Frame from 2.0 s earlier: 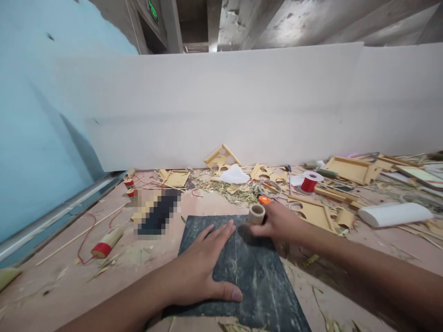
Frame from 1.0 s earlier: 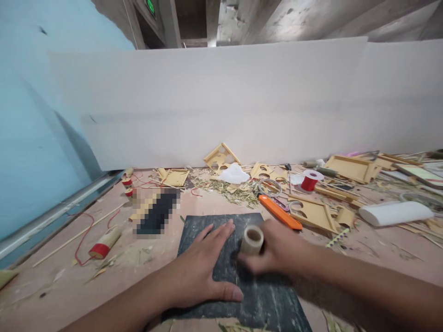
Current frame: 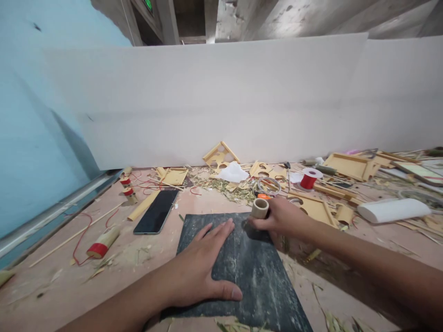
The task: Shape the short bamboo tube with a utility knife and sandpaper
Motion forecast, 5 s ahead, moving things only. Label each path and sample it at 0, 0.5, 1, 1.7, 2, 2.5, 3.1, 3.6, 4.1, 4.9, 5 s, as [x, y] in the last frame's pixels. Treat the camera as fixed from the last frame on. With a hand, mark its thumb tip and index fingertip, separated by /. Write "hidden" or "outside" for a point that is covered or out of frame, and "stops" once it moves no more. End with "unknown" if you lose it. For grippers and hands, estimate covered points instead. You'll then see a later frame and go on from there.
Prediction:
short bamboo tube: [260, 209] [256, 222] [254, 236] [261, 212] [260, 210] [255, 226] [258, 215] [253, 242] [266, 199] [276, 194] [276, 194]
right hand: [248, 240]/[262, 239] [247, 239]/[262, 238] [247, 244]/[263, 242] [248, 239]/[265, 240] [247, 237]/[265, 238] [246, 244]/[263, 242] [247, 240]/[263, 239] [248, 247]/[263, 243] [256, 209]/[267, 212] [281, 176]/[282, 213] [283, 176]/[281, 214]

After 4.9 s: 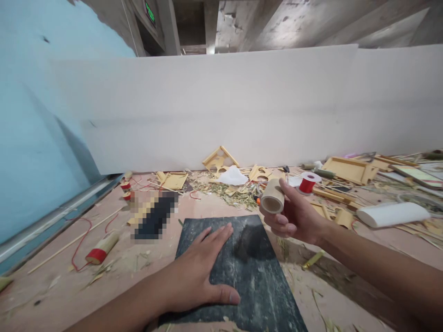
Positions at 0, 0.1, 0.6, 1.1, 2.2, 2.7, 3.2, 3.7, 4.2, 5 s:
short bamboo tube: [273, 197] [273, 197] [262, 213] [249, 240] [248, 219] [242, 258] [235, 242] [233, 226] [247, 239] [251, 250]
left hand: [243, 305]/[231, 228] [244, 305]/[232, 229] [235, 258]/[230, 226] [229, 247]/[231, 253] [223, 246]/[233, 242] [249, 284]/[248, 247] [229, 256]/[233, 235] [221, 239]/[229, 220] [232, 257]/[242, 238] [237, 285]/[234, 233]
right hand: [278, 180]/[279, 216] [279, 180]/[278, 217] [268, 221]/[274, 238] [250, 262]/[240, 246] [245, 233]/[254, 237] [245, 271]/[250, 259] [243, 256]/[240, 237] [244, 237]/[238, 214] [244, 257]/[239, 235] [266, 284]/[236, 222]

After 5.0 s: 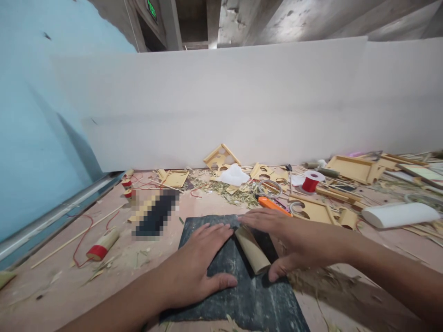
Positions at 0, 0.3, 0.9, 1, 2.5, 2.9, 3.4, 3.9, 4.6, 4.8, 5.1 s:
short bamboo tube: [253, 250] [246, 255] [245, 239] [245, 236] [249, 264] [253, 234] [246, 269] [250, 252] [250, 259] [248, 263] [247, 276]
left hand: [237, 285]/[235, 232] [236, 290]/[231, 229] [240, 305]/[229, 230] [238, 306]/[229, 230] unknown
right hand: [268, 285]/[237, 222] [259, 290]/[230, 236] [249, 269]/[237, 239] [248, 259]/[239, 232] [252, 267]/[243, 248] [250, 262]/[241, 243] [247, 268]/[243, 256] [245, 262]/[242, 255] [247, 271]/[244, 261] [247, 260]/[242, 254] [245, 269]/[238, 259]

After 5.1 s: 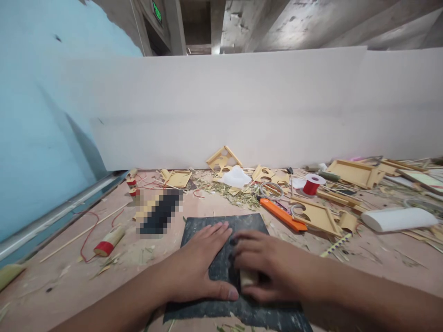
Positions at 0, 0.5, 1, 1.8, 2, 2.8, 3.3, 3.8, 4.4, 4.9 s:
short bamboo tube: [248, 272] [255, 228] [253, 244] [256, 229] [256, 227] [248, 246] [254, 227] [252, 243] [247, 259] [251, 228]
right hand: [247, 265]/[240, 256] [249, 255]/[241, 249] [253, 270]/[242, 254] [250, 251]/[248, 236] [250, 244]/[244, 222] [248, 257]/[241, 237] [251, 251]/[248, 232] [254, 257]/[246, 231] [250, 267]/[237, 240] [247, 256]/[239, 231]

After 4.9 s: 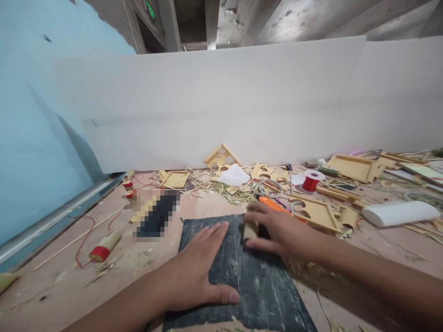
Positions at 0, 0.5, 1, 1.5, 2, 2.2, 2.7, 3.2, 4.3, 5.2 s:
short bamboo tube: [251, 230] [247, 255] [249, 256] [250, 257] [251, 257] [250, 257] [246, 247] [254, 222] [253, 225] [254, 218]
left hand: [242, 307]/[228, 226] [241, 306]/[227, 228] [213, 210]/[215, 211] [219, 217]/[219, 209] [219, 189]/[217, 180] [225, 215]/[223, 196] [237, 302]/[226, 226] [236, 306]/[227, 227] stops
right hand: [247, 259]/[238, 233] [254, 297]/[232, 254] [254, 301]/[235, 255] [256, 301]/[235, 255] [256, 301]/[235, 254] [256, 302]/[235, 255] [245, 261]/[236, 237] [247, 247]/[239, 234] [249, 246]/[243, 230] [264, 192]/[242, 215]

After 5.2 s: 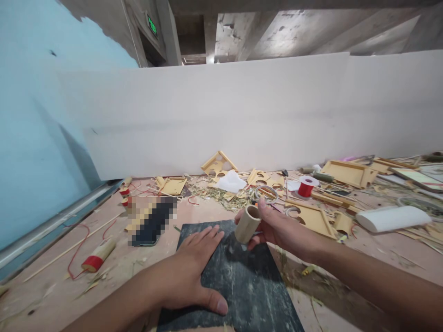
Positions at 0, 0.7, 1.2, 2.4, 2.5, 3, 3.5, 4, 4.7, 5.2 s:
short bamboo tube: [247, 225] [259, 224] [260, 221] [258, 212] [258, 209] [258, 207] [245, 261] [253, 222] [248, 258] [256, 222]
left hand: [230, 317]/[222, 233] [233, 317]/[221, 233] [231, 318]/[222, 233] [237, 294]/[223, 233] stops
right hand: [255, 199]/[236, 222] [256, 189]/[240, 209] [244, 212]/[244, 219] [247, 211]/[262, 216] [246, 205]/[264, 219] [249, 204]/[264, 222] [243, 259]/[250, 251] [245, 249]/[253, 243] [249, 259]/[252, 250] [249, 251]/[255, 244]

